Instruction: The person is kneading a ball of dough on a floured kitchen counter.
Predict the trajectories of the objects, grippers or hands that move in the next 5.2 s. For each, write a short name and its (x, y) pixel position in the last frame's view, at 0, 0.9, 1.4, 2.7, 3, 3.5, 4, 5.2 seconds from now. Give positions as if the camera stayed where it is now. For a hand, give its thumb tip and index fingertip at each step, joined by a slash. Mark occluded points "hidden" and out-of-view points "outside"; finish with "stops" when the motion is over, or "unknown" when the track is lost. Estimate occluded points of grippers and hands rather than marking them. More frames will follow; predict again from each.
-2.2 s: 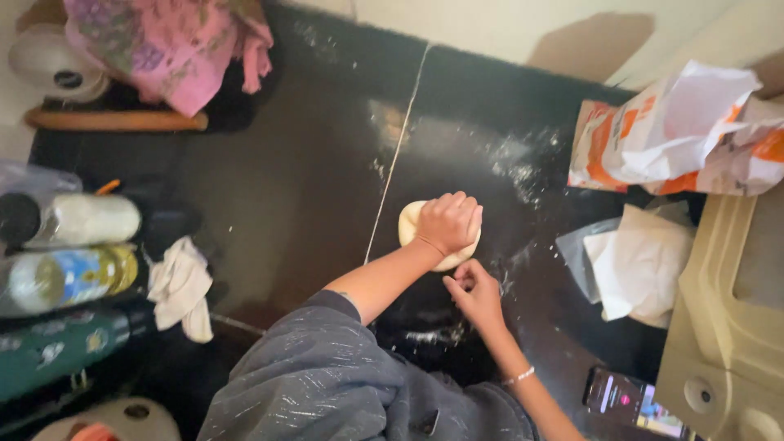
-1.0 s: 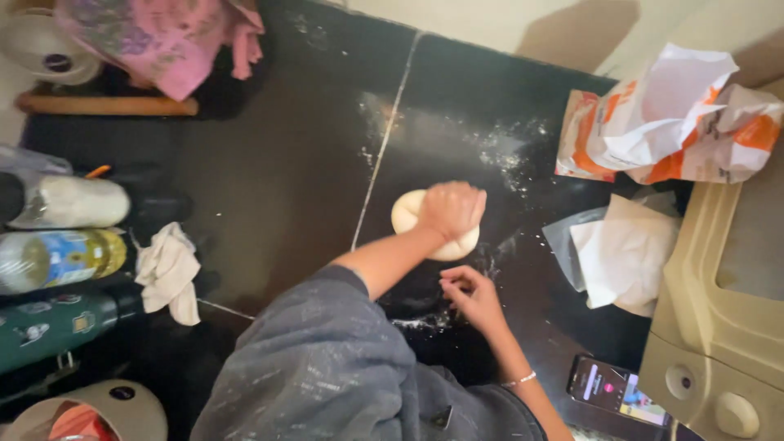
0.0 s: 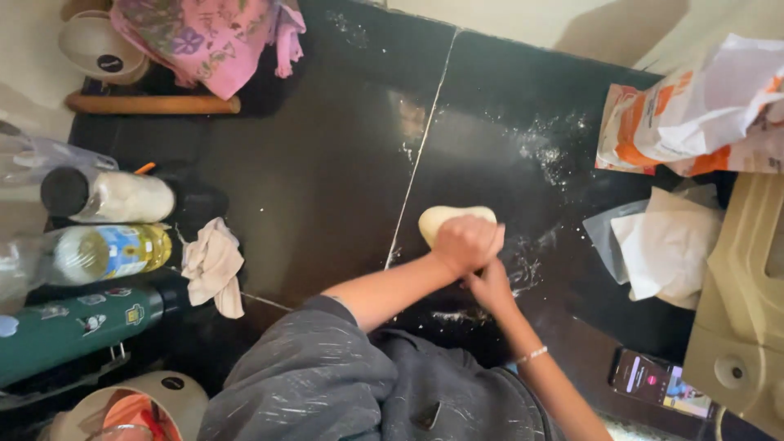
pale dough: (456, 227) (472, 207) (468, 219) (465, 202) (470, 209) (478, 216) (481, 221) (465, 226)
left hand: (501, 225)/(485, 236) (466, 153)/(467, 167) (513, 194)/(497, 203) (500, 204)/(482, 200) (512, 171)/(479, 173) (466, 254)/(464, 230) (460, 291)/(467, 235) (464, 289)/(460, 288)
right hand: (461, 271)/(467, 260) (476, 241)/(495, 235) (462, 270)/(476, 273) (509, 284)/(515, 277) (499, 267)/(512, 251) (494, 156)/(493, 176) (469, 201)/(473, 226) (454, 208)/(462, 230)

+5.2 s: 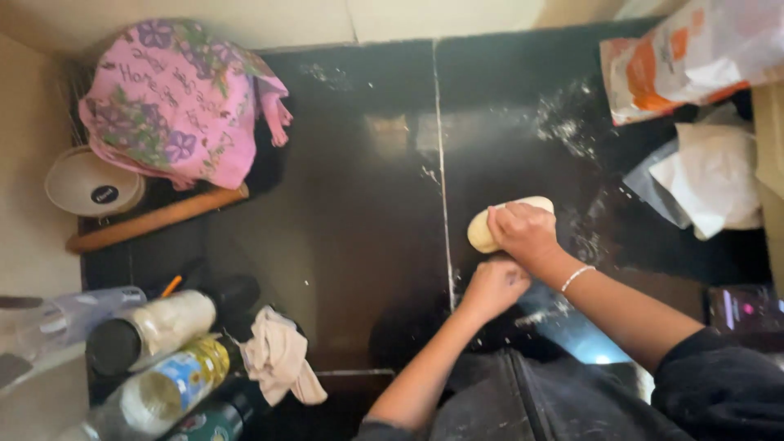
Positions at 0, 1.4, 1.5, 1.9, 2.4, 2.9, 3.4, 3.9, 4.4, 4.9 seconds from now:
pale dough: (510, 223) (508, 204) (509, 196) (504, 188) (509, 211) (508, 193) (501, 206) (499, 183) (519, 214) (513, 179)
left hand: (526, 281)/(521, 281) (501, 255)/(483, 233) (491, 244)/(475, 227) (495, 234)/(481, 206) (505, 266)/(507, 258) (487, 231)/(476, 215) (496, 252)/(492, 242) (492, 242)/(477, 209) (521, 271)/(521, 243) (491, 211)/(473, 182)
right hand: (492, 209)/(508, 227) (477, 167)/(492, 186) (473, 155)/(493, 174) (529, 132)/(529, 154) (479, 198)/(497, 213) (547, 143)/(546, 164) (473, 199)/(486, 216) (516, 115)/(524, 130) (494, 201)/(510, 218) (484, 134)/(499, 138)

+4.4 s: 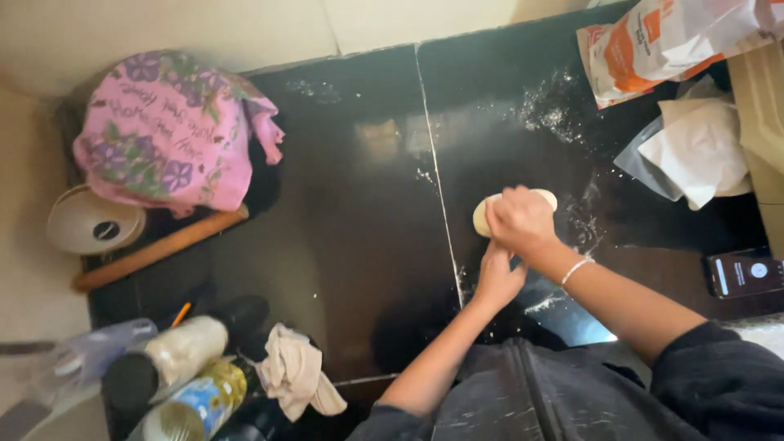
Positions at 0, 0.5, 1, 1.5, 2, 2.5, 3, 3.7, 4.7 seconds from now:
pale dough: (514, 211) (505, 177) (493, 212) (492, 191) (489, 199) (496, 204) (499, 202) (469, 189) (507, 196)
left hand: (522, 267)/(519, 239) (487, 211)/(466, 184) (500, 236)/(476, 229) (492, 255)/(485, 248) (458, 182)/(459, 172) (480, 150)/(489, 168) (505, 200)/(493, 175) (469, 122)/(462, 147) (500, 177)/(502, 174)
right hand: (489, 200)/(506, 216) (471, 137)/(487, 139) (490, 164)/(496, 189) (460, 159)/(475, 163) (490, 155)/(494, 169) (502, 166)/(490, 176) (502, 202)/(488, 181) (490, 159)/(487, 172) (523, 173)/(505, 170)

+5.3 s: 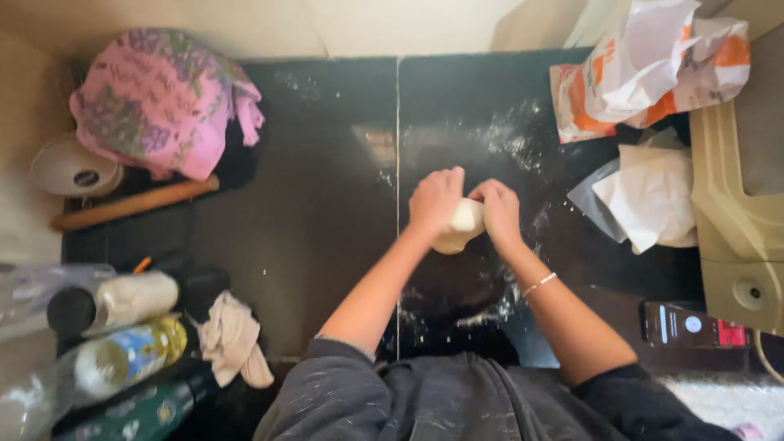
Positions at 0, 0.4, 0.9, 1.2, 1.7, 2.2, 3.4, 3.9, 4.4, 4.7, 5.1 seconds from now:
pale dough: (459, 223) (470, 244) (461, 182) (455, 212) (470, 253) (473, 174) (448, 240) (453, 239) (451, 253) (454, 210) (462, 223)
left hand: (461, 169)/(458, 186) (469, 247)/(469, 218) (449, 126)/(446, 129) (450, 154)/(441, 176) (469, 260)/(467, 230) (481, 167)/(467, 157) (491, 237)/(467, 231) (487, 215)/(464, 209) (476, 228)/(463, 222) (482, 157)/(463, 153) (473, 210)/(452, 202)
right hand: (481, 187)/(469, 197) (480, 236)/(466, 229) (484, 147)/(483, 165) (489, 199)/(486, 209) (475, 261)/(467, 231) (483, 168)/(475, 155) (510, 268)/(491, 264) (524, 265)/(514, 254) (524, 245)/(516, 240) (551, 248)/(543, 241) (509, 227)/(506, 218)

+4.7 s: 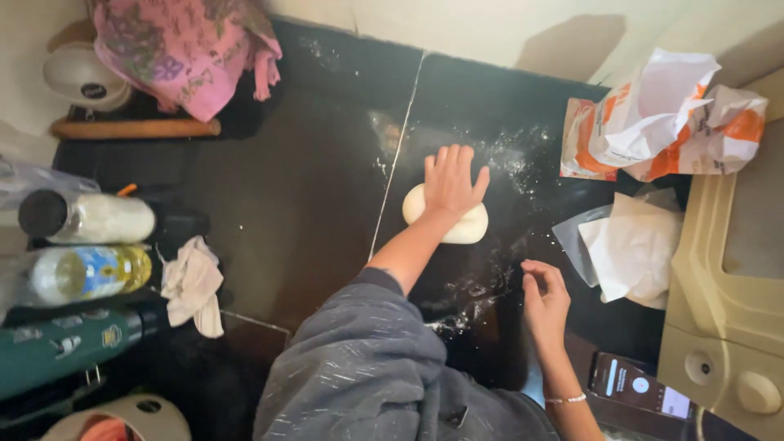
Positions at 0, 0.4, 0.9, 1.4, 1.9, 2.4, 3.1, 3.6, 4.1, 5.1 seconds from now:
pale dough: (446, 214) (451, 229) (434, 225) (446, 225) (442, 199) (447, 221) (441, 192) (437, 200) (442, 200) (445, 209)
left hand: (486, 171)/(469, 161) (464, 220)/(447, 207) (425, 249)/(415, 230) (435, 294)/(440, 254) (421, 283)/(435, 230) (436, 291)/(445, 247) (422, 289)/(434, 228) (429, 285)/(433, 223) (423, 295)/(434, 240) (431, 285)/(434, 243)
right hand: (529, 276)/(524, 267) (495, 245)/(495, 237) (446, 176)/(462, 202) (428, 198)/(436, 212) (450, 117)/(459, 130) (422, 217)/(442, 245) (444, 121)/(455, 136) (431, 148)/(448, 170) (424, 171)/(436, 187) (413, 205)/(427, 228)

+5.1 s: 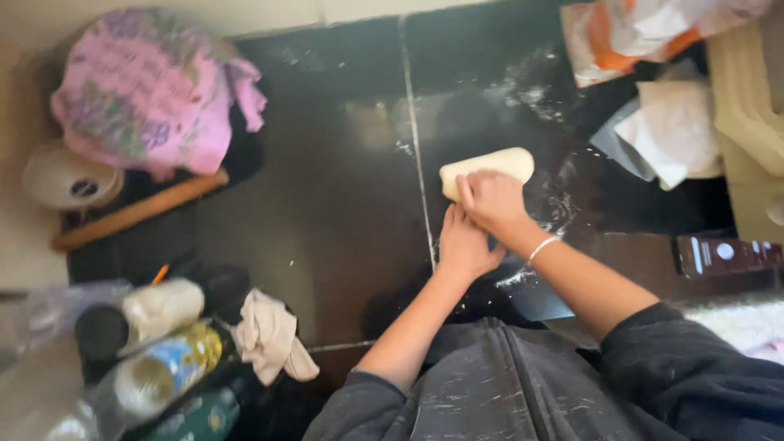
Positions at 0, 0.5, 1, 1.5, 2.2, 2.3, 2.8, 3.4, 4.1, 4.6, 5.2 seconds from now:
pale dough: (488, 172) (474, 156) (471, 144) (491, 167) (467, 137) (472, 141) (489, 174) (455, 151) (488, 151) (457, 145) (490, 157)
left hand: (501, 249)/(485, 208) (498, 256)/(484, 196) (499, 243)/(482, 189) (500, 248)/(487, 203) (502, 239)/(477, 186) (500, 242)/(481, 189) (498, 256)/(481, 223) (494, 252)/(476, 199) (493, 251)/(476, 201) (487, 251)/(470, 201) (457, 241)/(461, 222)
right hand: (459, 180)/(477, 196) (445, 114)/(461, 127) (433, 79)/(454, 101) (463, 167)/(480, 178) (426, 59)/(439, 75) (424, 79)/(444, 100) (458, 184)/(476, 195) (393, 91)/(409, 102) (465, 200)/(485, 189) (383, 137)/(405, 142) (452, 196)/(472, 199)

